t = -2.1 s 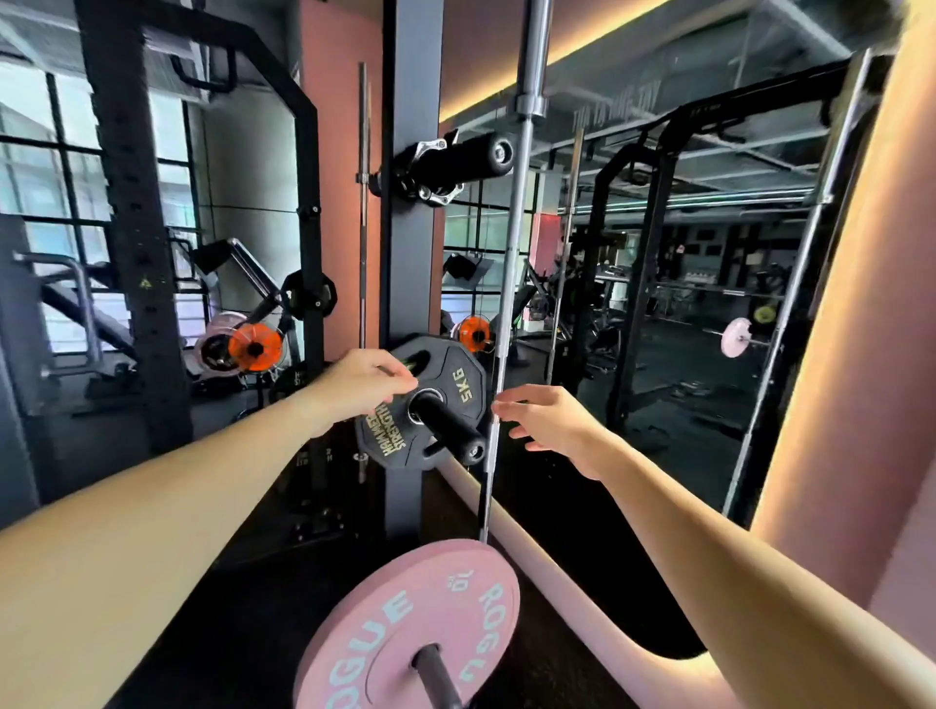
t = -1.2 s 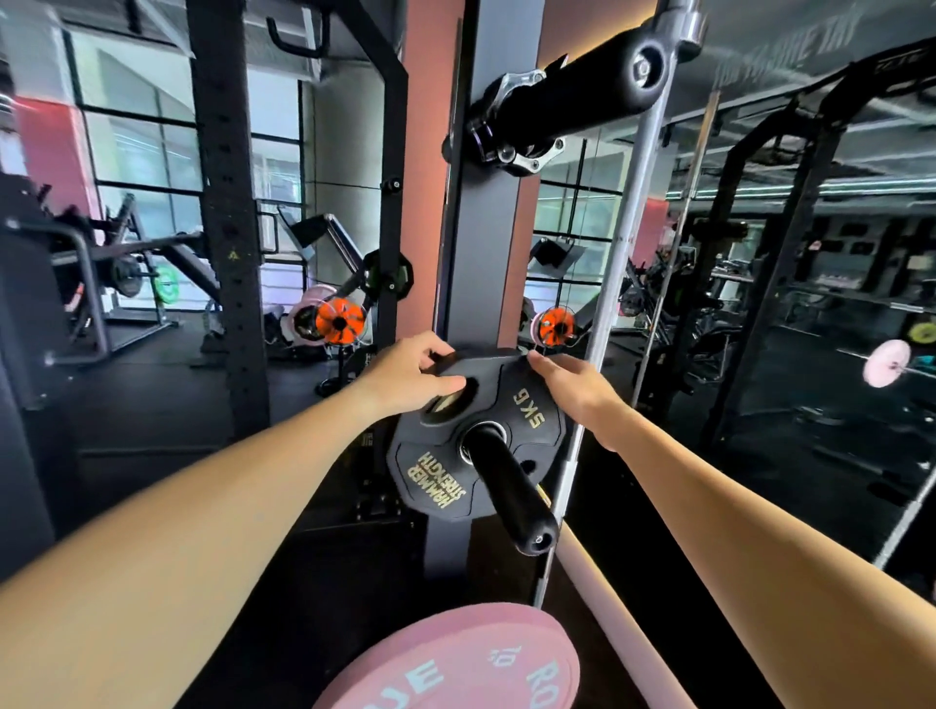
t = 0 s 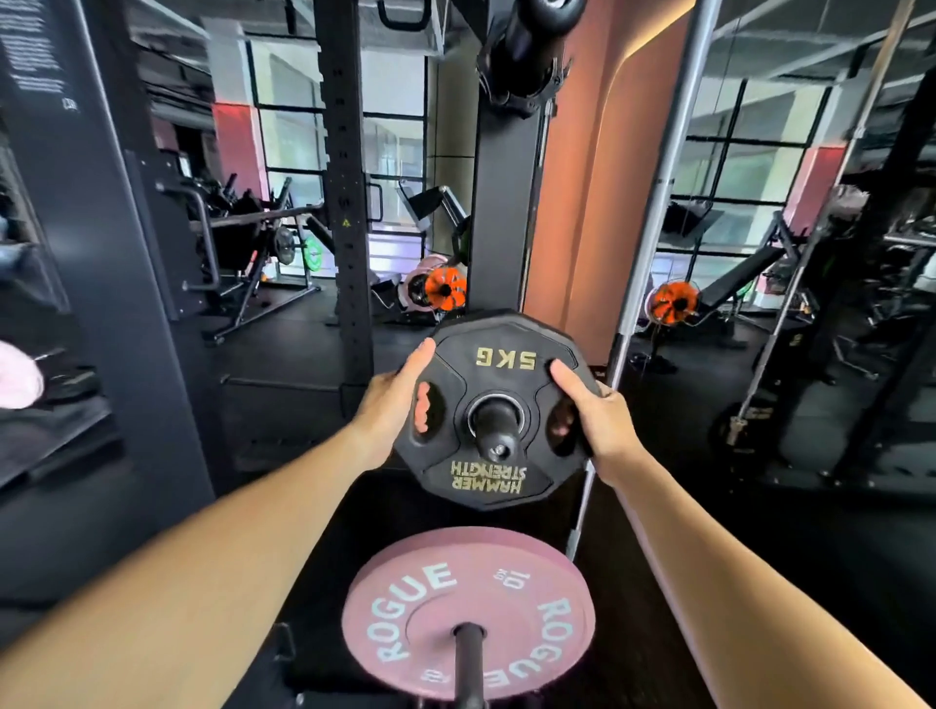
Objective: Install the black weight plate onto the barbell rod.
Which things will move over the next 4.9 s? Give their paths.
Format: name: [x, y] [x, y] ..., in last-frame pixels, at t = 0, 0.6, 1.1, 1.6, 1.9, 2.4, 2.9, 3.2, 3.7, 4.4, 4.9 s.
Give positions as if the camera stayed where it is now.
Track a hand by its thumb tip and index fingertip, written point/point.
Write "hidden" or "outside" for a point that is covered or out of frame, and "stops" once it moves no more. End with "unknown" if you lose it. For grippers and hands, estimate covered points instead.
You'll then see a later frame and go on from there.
black 5 kg weight plate: [496, 414] [432, 446] outside outside outside outside outside outside outside outside [24, 276]
left hand: [437, 340]/[427, 404] [298, 346]/[277, 443] unknown
right hand: [544, 370]/[540, 393] [485, 372]/[510, 425] outside unknown

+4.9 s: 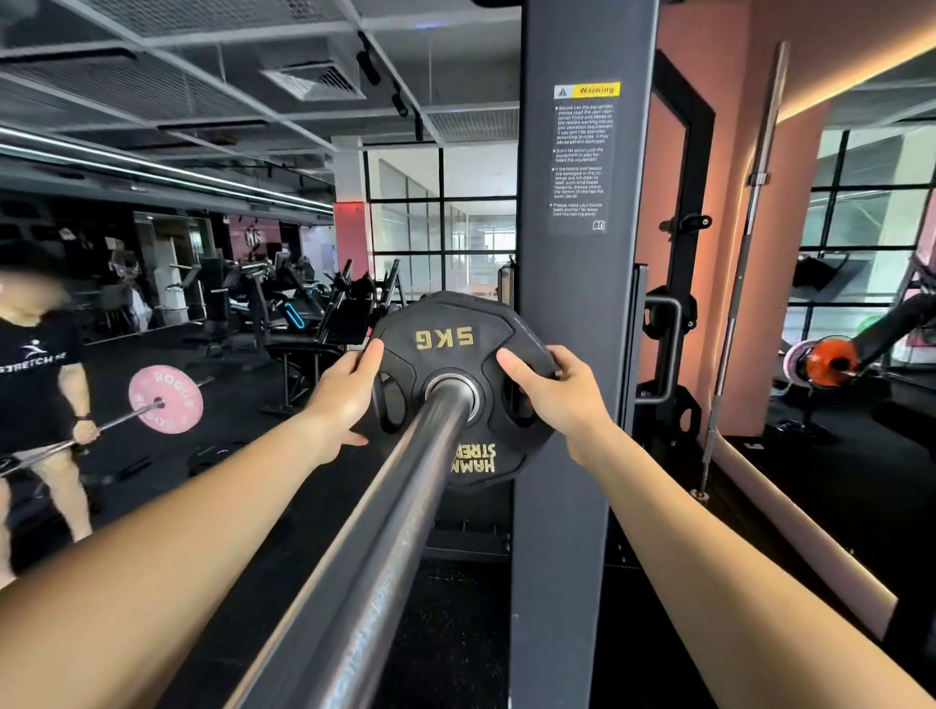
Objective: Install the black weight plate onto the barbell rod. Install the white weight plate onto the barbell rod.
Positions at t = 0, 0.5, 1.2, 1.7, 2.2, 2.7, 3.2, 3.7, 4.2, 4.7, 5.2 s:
left hand: [378, 336]/[378, 350] [323, 354]/[320, 361] outside outside outside outside outside outside outside unknown
right hand: [498, 349]/[516, 358] [541, 383]/[560, 386] outside outside outside outside outside outside outside outside outside

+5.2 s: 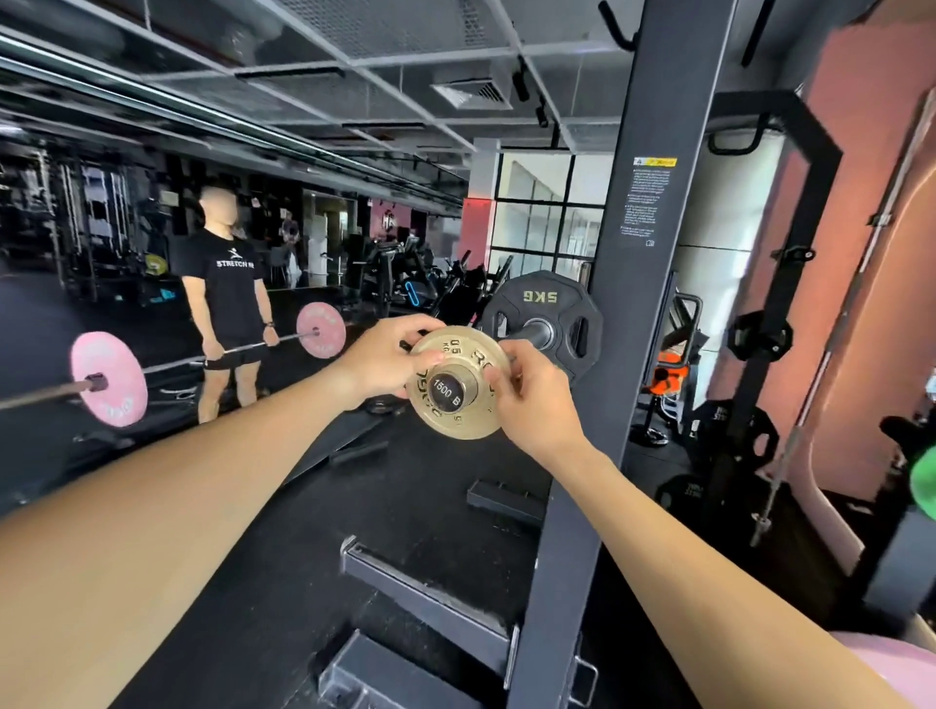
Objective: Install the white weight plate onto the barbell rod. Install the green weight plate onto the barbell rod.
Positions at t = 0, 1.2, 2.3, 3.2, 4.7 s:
small white weight plate: [458, 384] [538, 332] stops
small green weight plate: [926, 482] [926, 482] [926, 482] outside [600, 403]
left hand: [443, 354]/[454, 333] [517, 305]/[520, 320] [777, 375]/[768, 383] outside [636, 383]/[624, 376]
right hand: [492, 365]/[489, 356] [560, 332]/[567, 334] [844, 420]/[845, 425] outside [700, 395]/[701, 394]

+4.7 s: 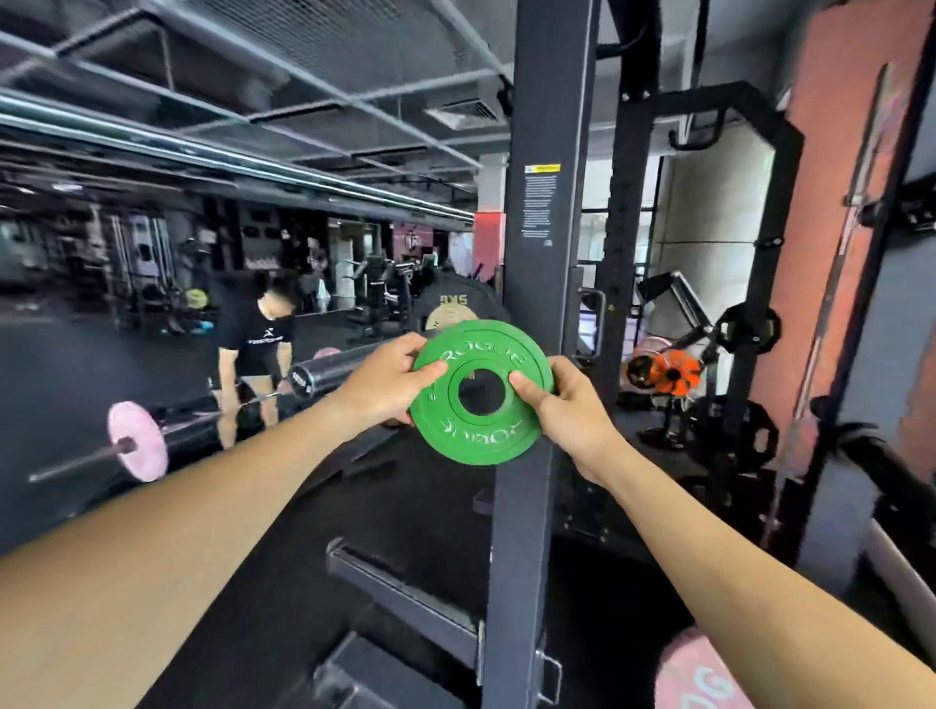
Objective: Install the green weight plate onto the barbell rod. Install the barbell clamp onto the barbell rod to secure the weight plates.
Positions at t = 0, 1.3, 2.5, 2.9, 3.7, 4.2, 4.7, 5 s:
small green weight plate: [481, 392] [364, 372] [457, 339] stops
black barbell clamp: [918, 208] [918, 208] [918, 208] [918, 208] [918, 208] [918, 208] outside outside
left hand: [436, 364]/[435, 360] [324, 346]/[320, 342] [403, 304]/[407, 305] [398, 269]/[404, 273] [831, 358]/[824, 362] [904, 267]/[904, 256] outside outside
right hand: [503, 373]/[510, 372] [357, 362]/[379, 358] [466, 334]/[474, 328] [469, 327]/[479, 323] outside outside outside outside

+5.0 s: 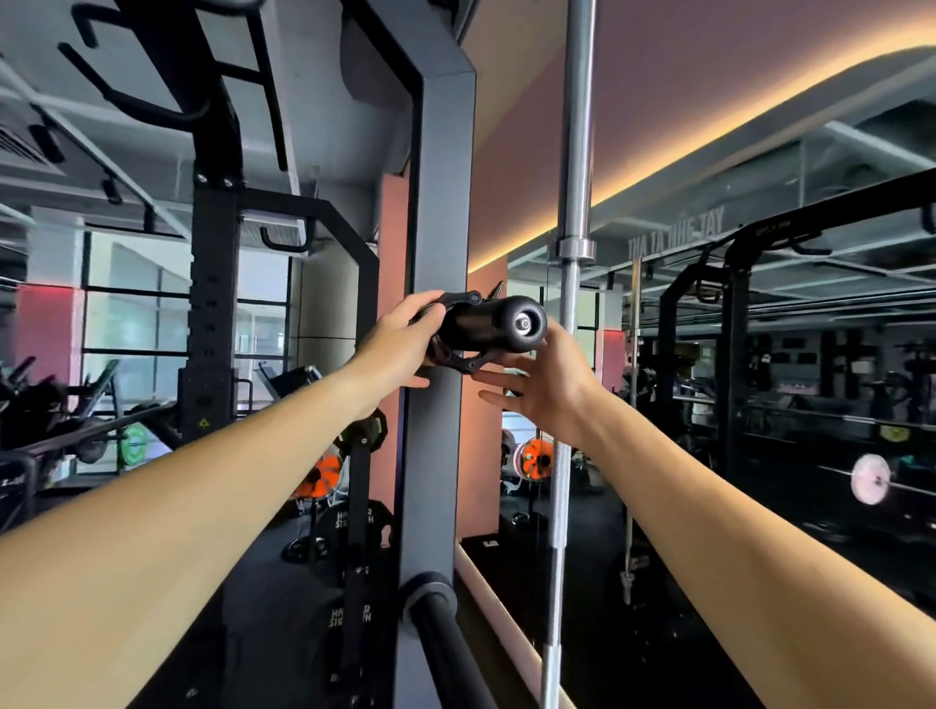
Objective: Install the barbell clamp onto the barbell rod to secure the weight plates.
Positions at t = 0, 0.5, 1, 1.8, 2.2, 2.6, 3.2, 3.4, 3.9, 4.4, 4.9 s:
black barbell clamp: [467, 332] [531, 378] hidden hidden hidden hidden outside outside outside outside outside
left hand: [440, 304]/[450, 291] [474, 323]/[499, 286] unknown
right hand: [529, 317]/[492, 332] [620, 365]/[579, 356] unknown

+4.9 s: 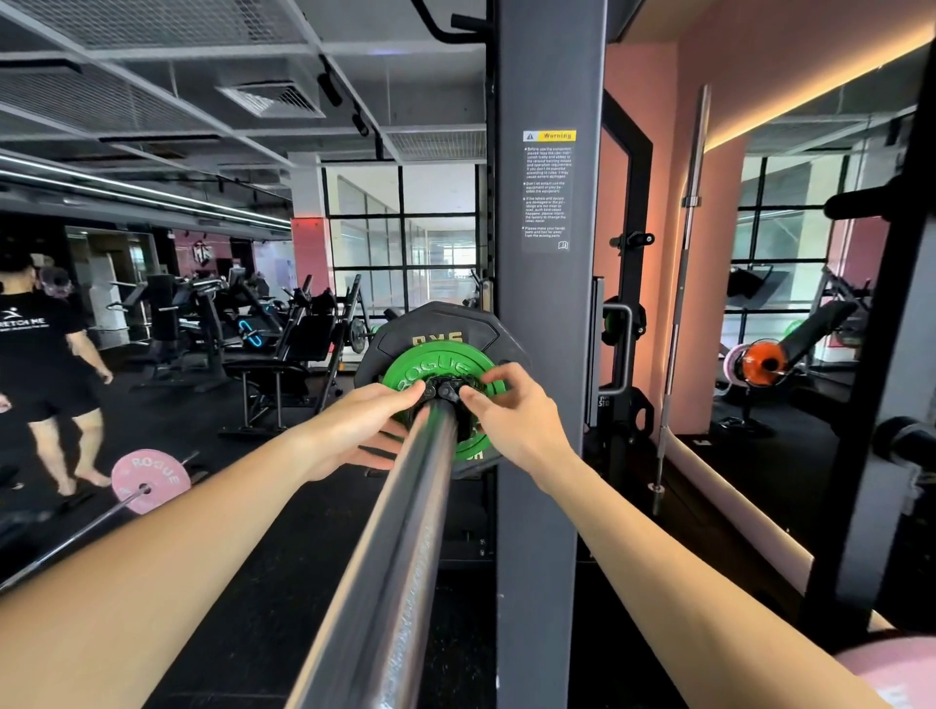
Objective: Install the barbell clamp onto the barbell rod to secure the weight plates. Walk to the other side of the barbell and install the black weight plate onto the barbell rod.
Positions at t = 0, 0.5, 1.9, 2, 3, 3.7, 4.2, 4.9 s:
left hand: [424, 383]/[419, 407] [428, 386]/[410, 399] outside outside outside [884, 346]/[872, 344] [780, 312]/[772, 312] [681, 306]/[677, 306]

